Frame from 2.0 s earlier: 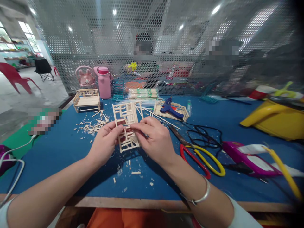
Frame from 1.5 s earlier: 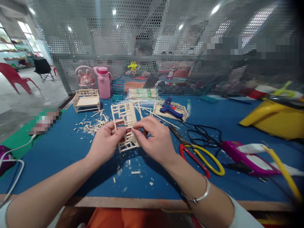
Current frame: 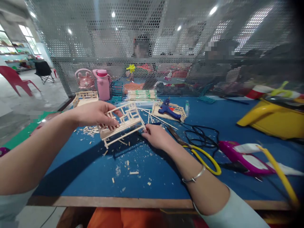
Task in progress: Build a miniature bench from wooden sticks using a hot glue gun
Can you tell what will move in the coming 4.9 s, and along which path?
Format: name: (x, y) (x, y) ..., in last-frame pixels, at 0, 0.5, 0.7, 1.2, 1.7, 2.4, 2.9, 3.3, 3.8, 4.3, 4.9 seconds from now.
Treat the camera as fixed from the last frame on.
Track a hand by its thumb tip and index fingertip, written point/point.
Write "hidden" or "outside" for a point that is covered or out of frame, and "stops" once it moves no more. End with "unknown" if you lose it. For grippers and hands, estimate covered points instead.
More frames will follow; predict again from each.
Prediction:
miniature wooden bench with lattice back: (123, 125) (121, 137) (122, 137) (122, 135) (130, 138) (130, 138) (131, 139) (129, 134) (128, 136) (127, 136) (126, 131)
left hand: (117, 129)/(122, 117) (117, 137)/(132, 112) (115, 137)/(129, 114) (121, 132)/(130, 110) (127, 139)/(134, 111) (133, 129)/(134, 111) (132, 140)/(135, 134) (123, 123)/(130, 127) (122, 123)/(123, 125) (119, 123)/(120, 125) (111, 145)/(111, 153)
right hand: (144, 131)/(147, 134) (142, 128)/(139, 112) (137, 128)/(141, 109) (141, 127)/(147, 106) (141, 133)/(138, 133) (135, 134)/(130, 134) (138, 135)/(130, 129) (143, 130)/(136, 118) (148, 122)/(148, 106) (147, 125)/(146, 118) (143, 125)/(143, 122)

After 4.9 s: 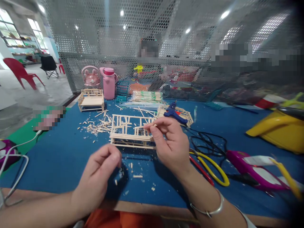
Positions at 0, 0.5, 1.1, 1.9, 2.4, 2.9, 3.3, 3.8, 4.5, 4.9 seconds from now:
miniature wooden bench with lattice back: (134, 132) (137, 127) (135, 134) (131, 137) (132, 137) (136, 138) (130, 136) (132, 133) (137, 120) (134, 126)
short wooden stick piece: (153, 125) hidden hidden (135, 132) (137, 134) (140, 134) (144, 125) (143, 125) (139, 126) (133, 130)
left hand: (119, 147)/(118, 154) (126, 125)/(130, 130) (132, 130)/(123, 135) (134, 137)/(122, 142) (136, 136)/(124, 142) (122, 122)/(119, 98) (129, 119)/(132, 113) (129, 130)/(129, 116) (140, 135)/(137, 128) (136, 138)/(134, 131)
right hand: (152, 128)/(152, 124) (160, 122)/(159, 121) (145, 127)/(142, 127) (143, 133)/(136, 131) (142, 131)/(140, 134) (143, 132)/(141, 135) (148, 120)/(146, 122) (148, 126)/(144, 129) (145, 126)/(142, 125) (139, 129)/(137, 130)

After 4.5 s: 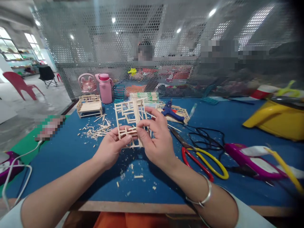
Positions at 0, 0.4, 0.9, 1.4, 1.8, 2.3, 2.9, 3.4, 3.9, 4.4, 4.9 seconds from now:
miniature wooden bench with lattice back: (131, 122) (130, 128) (130, 128) (129, 129) (129, 129) (129, 128) (101, 106) (94, 106) (125, 125) (128, 130) (129, 131)
short wooden stick piece: (134, 128) (130, 132) (128, 133) (126, 134) (126, 135) (128, 135) (141, 128) (122, 144) (150, 121) (127, 134) (128, 134)
left hand: (135, 137)/(132, 130) (132, 140)/(131, 133) (130, 134)/(131, 133) (130, 134)/(128, 135) (130, 134)/(129, 136) (131, 134)/(130, 136) (106, 115)/(104, 114) (98, 109)/(97, 110) (124, 129)/(124, 130) (133, 139)/(133, 136) (129, 134)/(132, 137)
right hand: (140, 127)/(137, 126) (135, 131)/(133, 131) (134, 132)/(132, 135) (135, 136)/(142, 127) (135, 136)/(137, 132) (133, 135)/(127, 133) (144, 129)/(141, 131) (124, 145)/(125, 147) (152, 120)/(153, 115) (135, 135)/(130, 133) (134, 135)/(131, 133)

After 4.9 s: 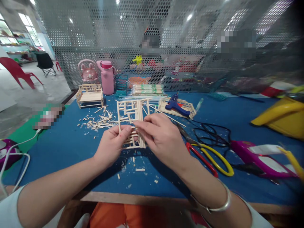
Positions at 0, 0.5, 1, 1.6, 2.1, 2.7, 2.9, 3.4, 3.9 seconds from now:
miniature wooden bench with lattice back: (133, 123) (134, 123) (133, 123) (131, 122) (130, 106) (120, 112) stops
scissors with red and yellow handles: (202, 151) (202, 151) (202, 151) (202, 151) (202, 151) (202, 151) (202, 151) (196, 151) (159, 136)
short wooden stick piece: (133, 127) (135, 126) (135, 127) (137, 126) (167, 105) (139, 122) (135, 125) (134, 124) (133, 120)
left hand: (134, 126)/(136, 130) (134, 126)/(139, 129) (137, 127)/(136, 130) (138, 127)/(135, 129) (125, 118)/(128, 106) (141, 126)/(143, 124) (136, 123)/(135, 127) (140, 127)/(138, 126) (135, 121)/(134, 126)
right hand: (139, 128)/(136, 126) (143, 127)/(138, 128) (142, 126)/(137, 129) (144, 125)/(140, 129) (172, 106)/(169, 108) (140, 124)/(137, 127) (134, 131)/(135, 131) (202, 156)/(196, 141) (149, 149)/(143, 127)

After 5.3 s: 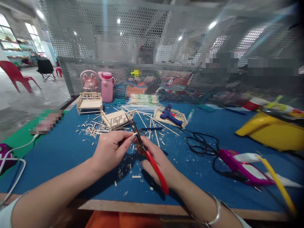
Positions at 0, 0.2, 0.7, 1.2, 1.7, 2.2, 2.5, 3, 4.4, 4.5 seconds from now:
scissors with red and yellow handles: (145, 152) (145, 153) (148, 155) (149, 155) (148, 149) (148, 152) (156, 143) (149, 148) stops
left hand: (132, 138)/(135, 137) (133, 139)/(137, 138) (134, 142)/(139, 143) (132, 135)/(135, 139) (132, 139)/(138, 139) (133, 140)/(138, 143) (133, 134)/(135, 134) (134, 138)/(137, 138) stops
right hand: (144, 160)/(130, 140) (145, 161)/(132, 146) (146, 160)/(139, 152) (147, 159)/(134, 140) (146, 159)/(136, 138) (148, 155)/(138, 147) (146, 150)/(142, 135) (133, 158)/(138, 136) (132, 168)/(138, 136) (134, 170)/(138, 137)

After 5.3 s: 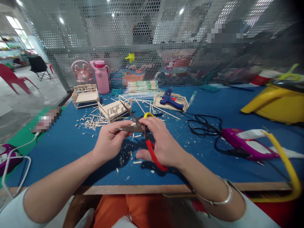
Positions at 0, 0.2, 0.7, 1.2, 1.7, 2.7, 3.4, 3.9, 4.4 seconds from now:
miniature wooden bench with lattice back: (115, 110) (115, 110) (115, 110) (115, 110) (115, 110) (115, 110) (118, 110) (129, 115) (128, 117)
scissors with red and yellow handles: (146, 134) (146, 135) (147, 139) (155, 127) (155, 128) (183, 131) stops
short wooden stick piece: hidden hidden hidden (128, 124) (137, 133) (126, 117) (138, 112) (130, 117) (125, 120)
left hand: (131, 129)/(136, 125) (130, 130)/(136, 126) (130, 130)/(137, 130) (134, 125)/(132, 126) (140, 134)/(141, 131) (127, 111)/(128, 118) (122, 105)/(117, 109) (127, 116)/(126, 114) (122, 118)/(126, 115)
right hand: (134, 158)/(136, 123) (134, 159)/(136, 124) (141, 138)/(136, 132) (142, 124)/(143, 122) (140, 128)/(143, 120) (127, 120)/(127, 117) (137, 112)/(135, 109) (137, 118)/(130, 118) (133, 120)/(126, 120)

